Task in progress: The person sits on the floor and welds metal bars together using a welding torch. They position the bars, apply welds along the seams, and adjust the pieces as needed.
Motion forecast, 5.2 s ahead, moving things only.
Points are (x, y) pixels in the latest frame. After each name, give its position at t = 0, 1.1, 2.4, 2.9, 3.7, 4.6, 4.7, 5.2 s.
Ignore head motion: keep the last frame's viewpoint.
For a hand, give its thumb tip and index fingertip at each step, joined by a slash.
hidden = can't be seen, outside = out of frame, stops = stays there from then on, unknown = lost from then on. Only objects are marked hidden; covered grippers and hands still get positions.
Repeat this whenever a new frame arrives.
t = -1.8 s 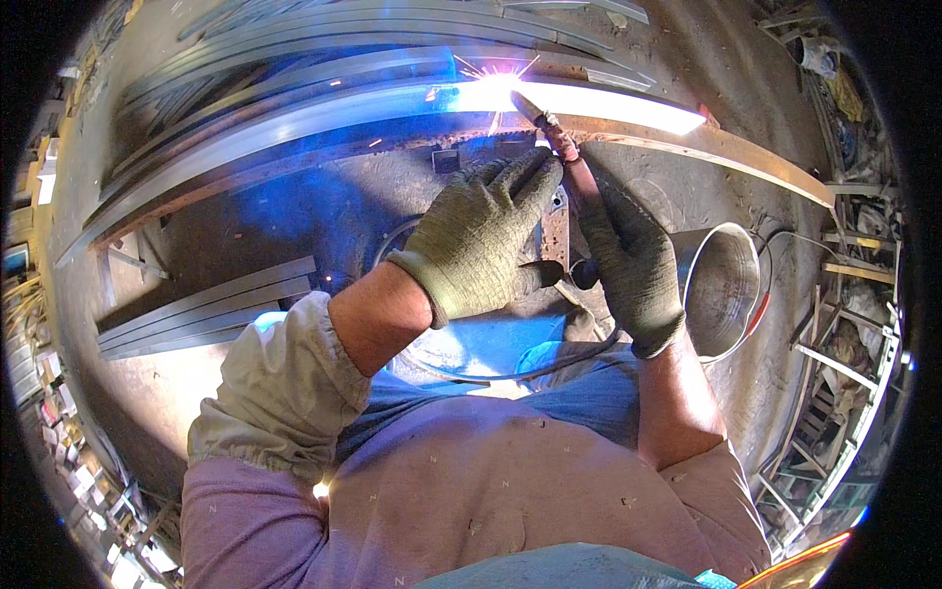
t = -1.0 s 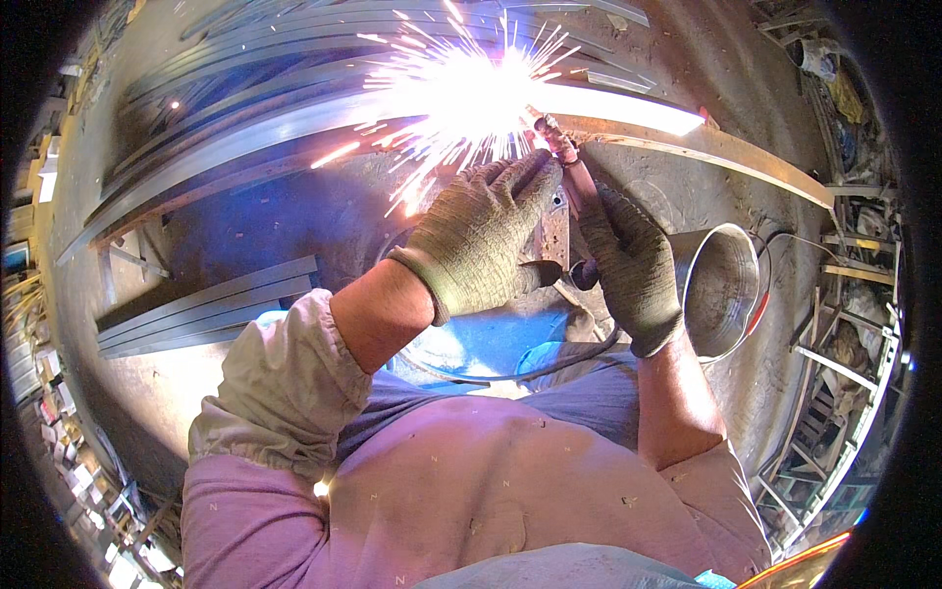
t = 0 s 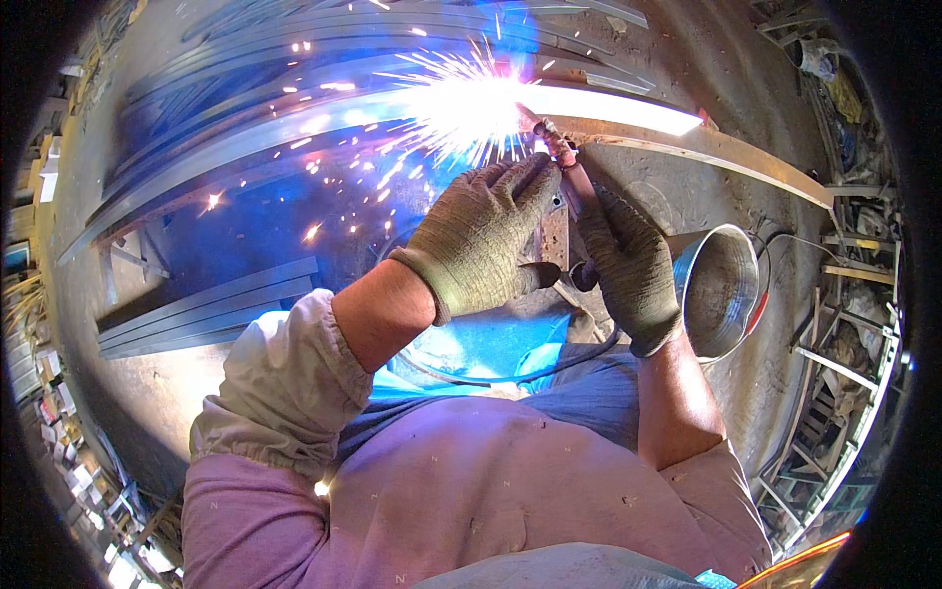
welding torch with red handle: (573, 166) (569, 172) (570, 176) (569, 175) (569, 177) (607, 153) stops
left hand: (543, 260)/(558, 157) (538, 269)/(555, 161) (541, 272)/(553, 164) (535, 269)/(546, 167) (536, 270)/(546, 169) (427, 152)/(436, 83) (381, 127)/(382, 69) (356, 124)/(352, 94)
right hand: (582, 210)/(575, 200) (581, 212)/(574, 197) (583, 216)/(573, 192) (583, 219)/(571, 201) (582, 219)/(573, 199) (611, 208)/(610, 179) (614, 203)/(612, 173) (613, 198)/(612, 169)

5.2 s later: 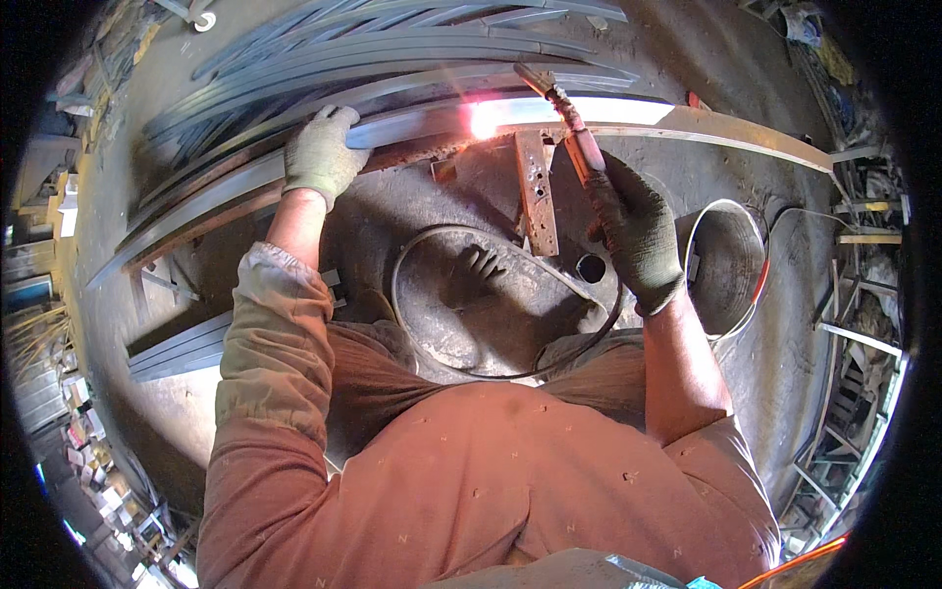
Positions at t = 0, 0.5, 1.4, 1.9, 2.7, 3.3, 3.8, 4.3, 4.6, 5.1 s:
welding torch with red handle: (583, 137) (572, 134) (574, 131) (576, 137) (558, 150) stops
left hand: (360, 144)/(354, 118) (364, 154)/(355, 131) (363, 136)/(361, 107) (360, 144)/(364, 104) (535, 255)/(547, 167) (536, 247)/(545, 158) (534, 247)/(546, 160) stops
right hand: (588, 180)/(588, 155) (584, 174)/(580, 157) (583, 169)/(580, 153) (585, 178)/(584, 159) (572, 188)/(565, 175) stops

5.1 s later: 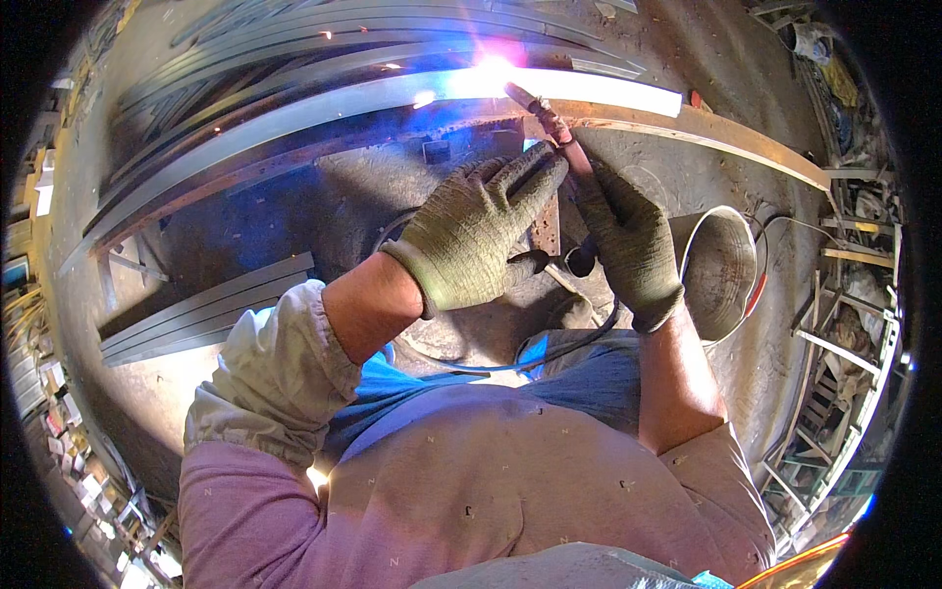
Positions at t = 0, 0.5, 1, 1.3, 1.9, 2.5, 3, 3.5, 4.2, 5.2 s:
right hand: (581, 188)/(574, 166) (581, 188)/(575, 172) (579, 189)/(573, 173) (579, 191)/(573, 176) stops

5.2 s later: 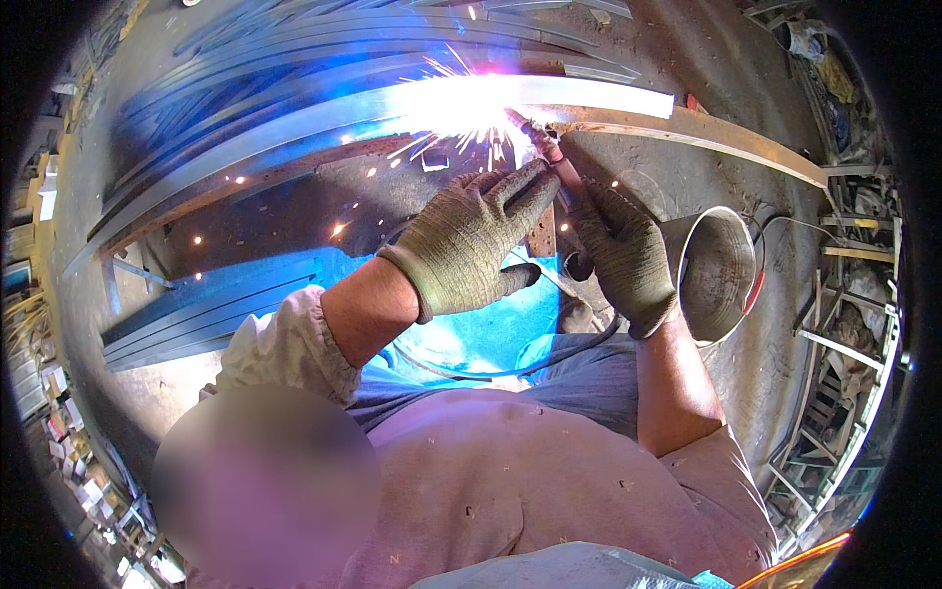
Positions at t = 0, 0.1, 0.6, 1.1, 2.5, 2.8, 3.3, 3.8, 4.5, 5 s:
welding torch with red handle: (561, 163) (560, 163) (571, 158) (599, 136) (580, 138) (574, 141) (568, 142) stops
left hand: (531, 269)/(549, 176) (531, 269)/(549, 175) (482, 220)/(502, 138) (344, 126)/(334, 88) (340, 125)/(337, 90) (377, 131)/(375, 74) (542, 258)/(559, 169) stops
right hand: (572, 198)/(566, 183) (572, 198)/(566, 186) (583, 201)/(579, 182) (604, 183)/(603, 160) (588, 183)/(585, 161) (583, 186)/(581, 167) stops

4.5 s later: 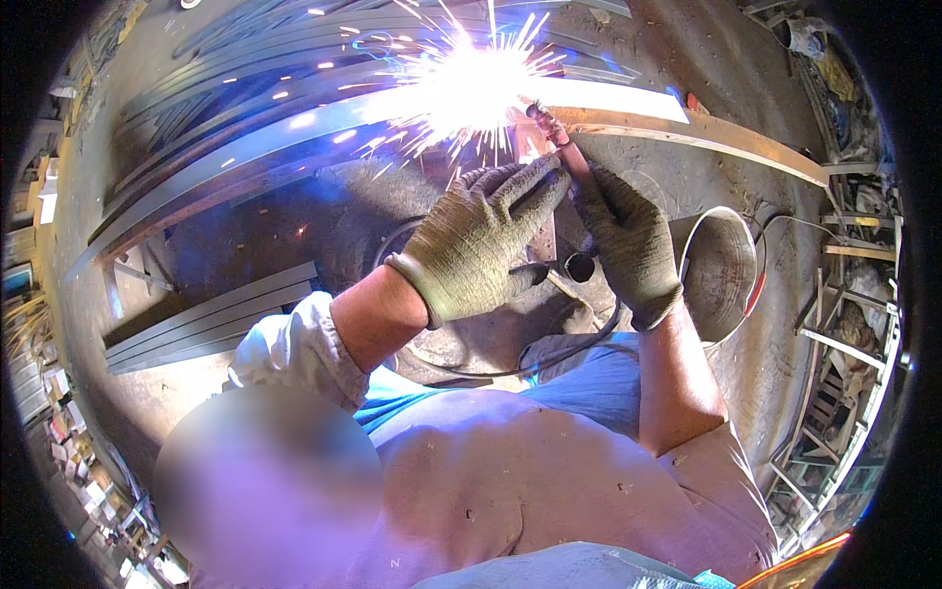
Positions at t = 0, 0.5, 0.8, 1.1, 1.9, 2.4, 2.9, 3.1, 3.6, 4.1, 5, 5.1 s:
right hand: (577, 189)/(570, 170) (577, 192)/(575, 170) (579, 190)/(569, 181) (578, 192)/(573, 173) (581, 192)/(577, 179) (580, 193)/(575, 183) stops

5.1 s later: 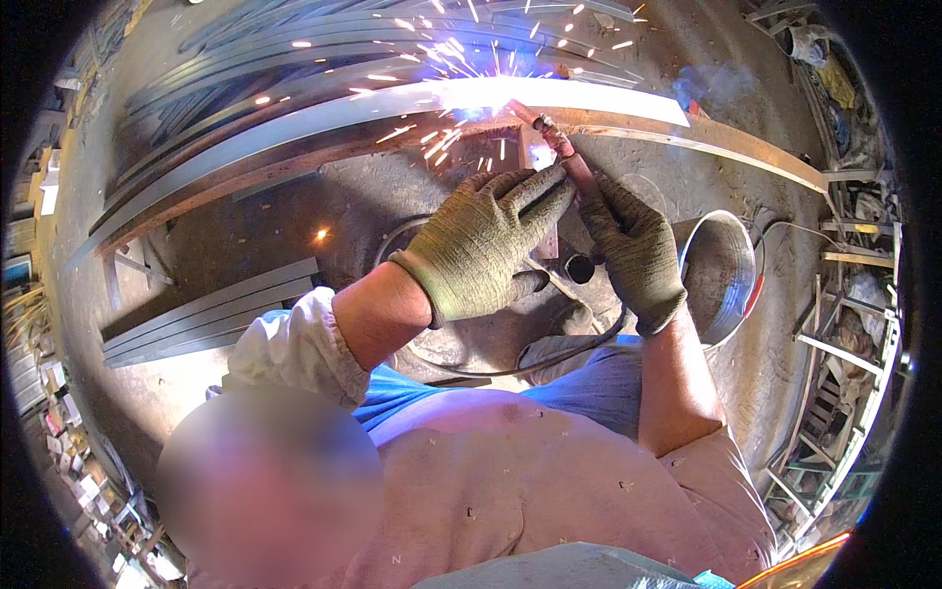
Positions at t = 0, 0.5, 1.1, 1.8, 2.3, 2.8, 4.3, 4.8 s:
welding torch with red handle: (573, 161) (571, 161) (573, 161) (573, 162) (571, 163) (603, 145) (579, 144) (579, 143)
left hand: (534, 273)/(566, 185) (533, 271)/(566, 187) (534, 274)/(567, 186) (534, 280)/(568, 192) (533, 278)/(566, 190) (361, 130)/(351, 75) (342, 107)/(317, 61) (345, 105)/(311, 53)
right hand: (584, 201)/(581, 187) (583, 198)/(577, 180) (585, 198)/(574, 183) (583, 201)/(572, 193) (583, 198)/(572, 177) (607, 191)/(602, 174) (590, 186)/(587, 165) (587, 181)/(583, 162)

